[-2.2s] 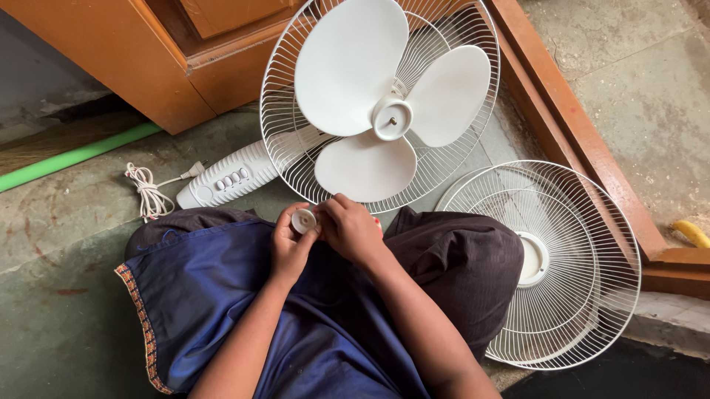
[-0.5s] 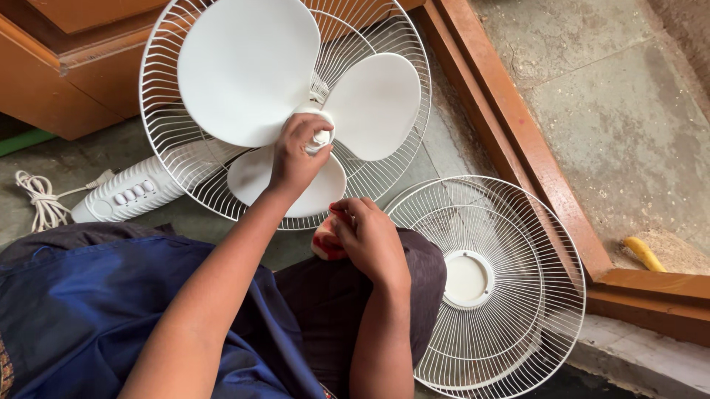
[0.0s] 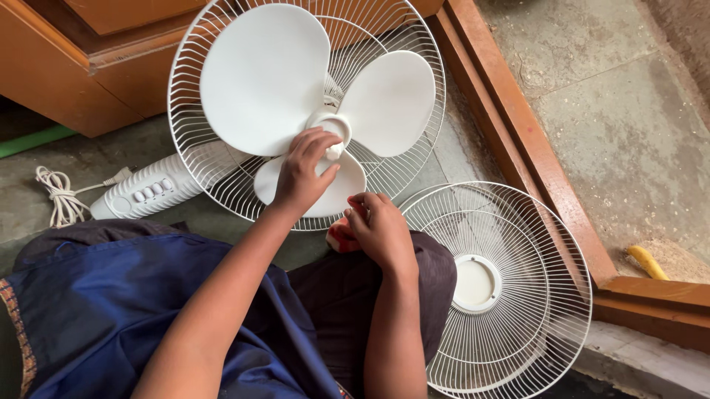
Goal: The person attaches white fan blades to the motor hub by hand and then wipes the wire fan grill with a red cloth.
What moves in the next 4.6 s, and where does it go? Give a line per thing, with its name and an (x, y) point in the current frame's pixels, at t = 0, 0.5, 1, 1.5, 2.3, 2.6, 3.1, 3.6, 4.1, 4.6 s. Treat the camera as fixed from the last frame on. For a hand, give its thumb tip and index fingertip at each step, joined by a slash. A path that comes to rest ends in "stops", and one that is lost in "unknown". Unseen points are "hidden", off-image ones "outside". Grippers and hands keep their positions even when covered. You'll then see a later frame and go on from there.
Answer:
white plastic blade locking cap: (333, 153) (329, 239) hidden hidden hidden hidden (370, 171) (326, 254) (326, 254) hidden
red and cream cloth: (342, 234) (386, 220) (366, 232) stops
white fan body with rear wire grill: (300, 119) (300, 119) (300, 119) (300, 144) (320, 138) (324, 138) (325, 131) (321, 141) (310, 140) (303, 140)
white three-blade fan propeller: (328, 129) (328, 129) (328, 129) (320, 161) (346, 171) (358, 170) (354, 165) (352, 178) (334, 179) (327, 195)
left hand: (335, 166)/(335, 141) (258, 227)/(240, 207) (263, 207)/(251, 195) (257, 208)/(255, 187) (248, 218)/(248, 201) (232, 220)/(232, 204) (249, 216)/(210, 192) (233, 205)/(219, 193) (219, 202)/(216, 190) (270, 213)/(207, 205)
right hand: (348, 211)/(353, 199) (342, 202)/(347, 187) (317, 233)/(322, 226) (315, 230)/(322, 219) (319, 230)/(320, 231) (323, 237)/(323, 237) (380, 175)/(377, 161) (371, 167)/(367, 161) (352, 177)/(358, 165) (308, 241)/(309, 233)

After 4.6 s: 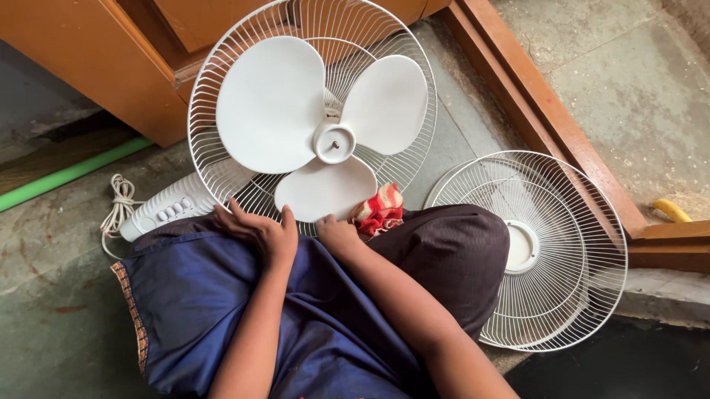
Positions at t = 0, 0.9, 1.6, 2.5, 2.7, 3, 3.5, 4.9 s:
white plastic blade locking cap: hidden hidden hidden (356, 179) (361, 178) (356, 171) hidden (345, 154)
left hand: (285, 205)/(227, 200) (301, 214)/(282, 195) (278, 202)/(244, 182) (309, 209)/(282, 190) (285, 198)/(280, 185) (282, 192)/(278, 189) (287, 197)/(282, 190) (302, 210)/(289, 196)
right hand: (325, 232)/(326, 225) (369, 191)/(370, 183) (326, 217)/(320, 208) (356, 167)/(352, 164) (354, 163)/(360, 155) (341, 169)/(363, 149) (366, 166)/(383, 143) (337, 164)/(343, 146)

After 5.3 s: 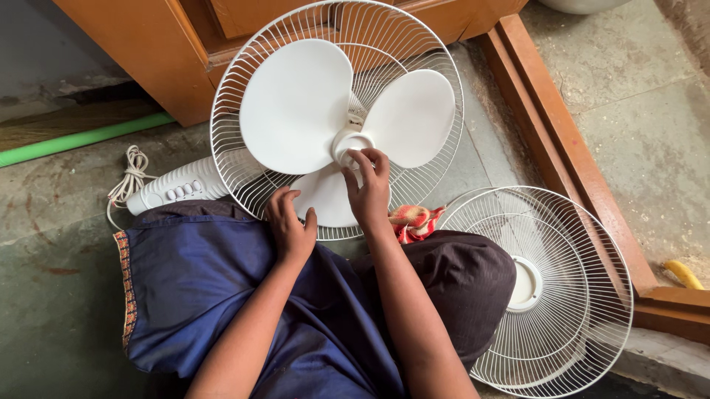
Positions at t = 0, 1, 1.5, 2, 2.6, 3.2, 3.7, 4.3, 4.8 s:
white plastic blade locking cap: (354, 157) (355, 154) (354, 153) (352, 152) (346, 152) stops
left hand: (312, 211)/(299, 193) (329, 225)/(317, 196) (334, 229)/(333, 208) (336, 231)/(330, 195) (332, 232)/(336, 201) (331, 226)/(333, 196) (324, 207)/(312, 171) stops
right hand: (344, 169)/(351, 152) (347, 160)/(360, 148) (350, 164)/(362, 150) (343, 160)/(359, 154) (341, 162)/(356, 147) (352, 151)/(360, 150) (354, 149)/(361, 155) (354, 151)/(365, 165) (349, 152)/(360, 162)

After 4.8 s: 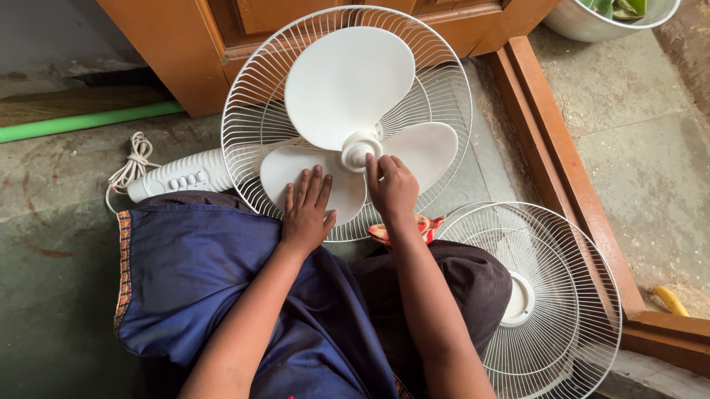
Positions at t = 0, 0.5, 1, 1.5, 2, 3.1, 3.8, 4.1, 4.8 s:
right hand: (368, 158)/(377, 168) (357, 163)/(372, 163) (355, 167)/(365, 154) (356, 164)/(370, 155) (362, 169)/(350, 155) (356, 164)/(367, 156) (356, 168)/(360, 149) (355, 167)/(366, 153) (362, 174)/(348, 163)

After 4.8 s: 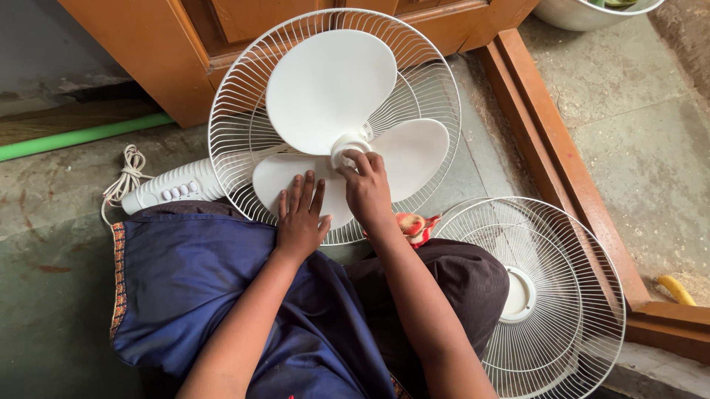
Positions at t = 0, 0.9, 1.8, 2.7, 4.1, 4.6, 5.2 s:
right hand: (353, 177)/(338, 166) (346, 170)/(357, 149) (348, 169)/(359, 151) (346, 171)/(358, 147) (343, 170)/(342, 156) (350, 172)/(339, 160) (342, 168)/(349, 153)

